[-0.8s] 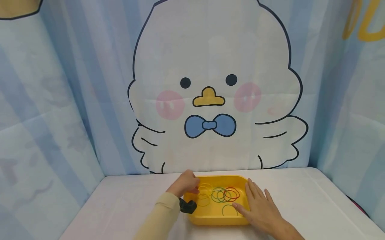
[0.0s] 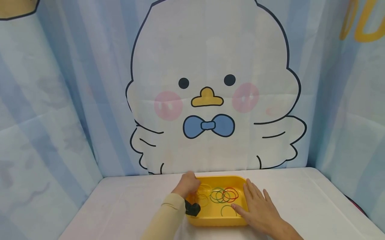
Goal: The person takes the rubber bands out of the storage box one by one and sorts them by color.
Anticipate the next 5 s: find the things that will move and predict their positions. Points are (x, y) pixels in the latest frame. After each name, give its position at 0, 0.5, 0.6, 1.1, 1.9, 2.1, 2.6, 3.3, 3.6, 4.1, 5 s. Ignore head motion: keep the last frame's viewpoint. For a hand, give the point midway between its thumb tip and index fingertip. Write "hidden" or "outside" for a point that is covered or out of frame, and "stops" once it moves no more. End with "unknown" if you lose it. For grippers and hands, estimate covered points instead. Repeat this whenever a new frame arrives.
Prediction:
yellow rubber band: (203, 193) (203, 193) (203, 193) (203, 193) (205, 193) (206, 193) (207, 193) (210, 194) stops
left hand: (199, 182) (200, 183) (200, 183) (200, 184) (201, 185) (200, 184) (201, 185) (205, 192) stops

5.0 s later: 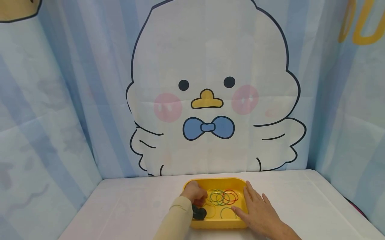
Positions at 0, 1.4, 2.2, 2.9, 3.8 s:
yellow rubber band: (212, 198) (213, 191) (211, 204) (205, 233) (195, 238)
left hand: (207, 195) (211, 182) (210, 195) (203, 229) (191, 236)

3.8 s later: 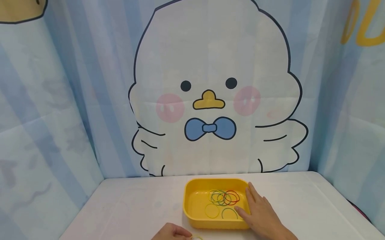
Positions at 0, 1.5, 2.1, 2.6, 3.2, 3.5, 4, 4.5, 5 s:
left hand: (191, 236) (192, 194) (200, 191) (203, 196) (205, 200) (206, 205) (207, 204) stops

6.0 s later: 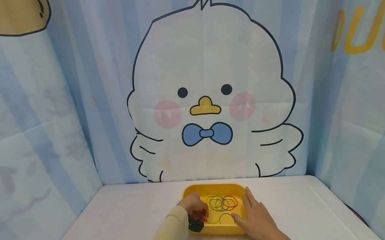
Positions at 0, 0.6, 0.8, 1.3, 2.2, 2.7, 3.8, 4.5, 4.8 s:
yellow rubber band: (212, 217) (213, 217) (214, 216) (214, 210) (208, 210) (205, 219) (195, 237) outside outside
left hand: (208, 209) (210, 210) (210, 208) (212, 202) (206, 202) (203, 208) (194, 231) (191, 235) (185, 233)

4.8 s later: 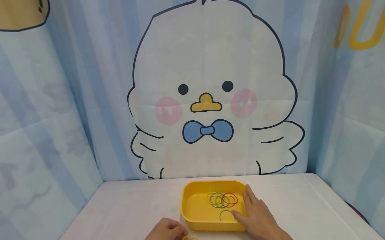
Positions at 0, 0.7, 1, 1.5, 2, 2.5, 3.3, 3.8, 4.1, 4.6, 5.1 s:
left hand: (185, 230) (182, 220) (188, 209) (198, 194) (203, 190) (203, 188) (204, 187) (204, 190) (205, 190) (207, 194) (209, 197)

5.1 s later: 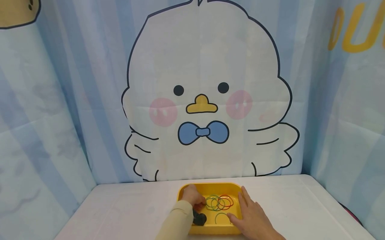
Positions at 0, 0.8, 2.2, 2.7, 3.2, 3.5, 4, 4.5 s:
yellow rubber band: (209, 201) (211, 201) (211, 201) (212, 199) (212, 195) (213, 194) (209, 201) (204, 214)
left hand: (205, 199) (205, 199) (207, 197) (208, 193) (209, 187) (210, 187) (208, 192) (205, 203)

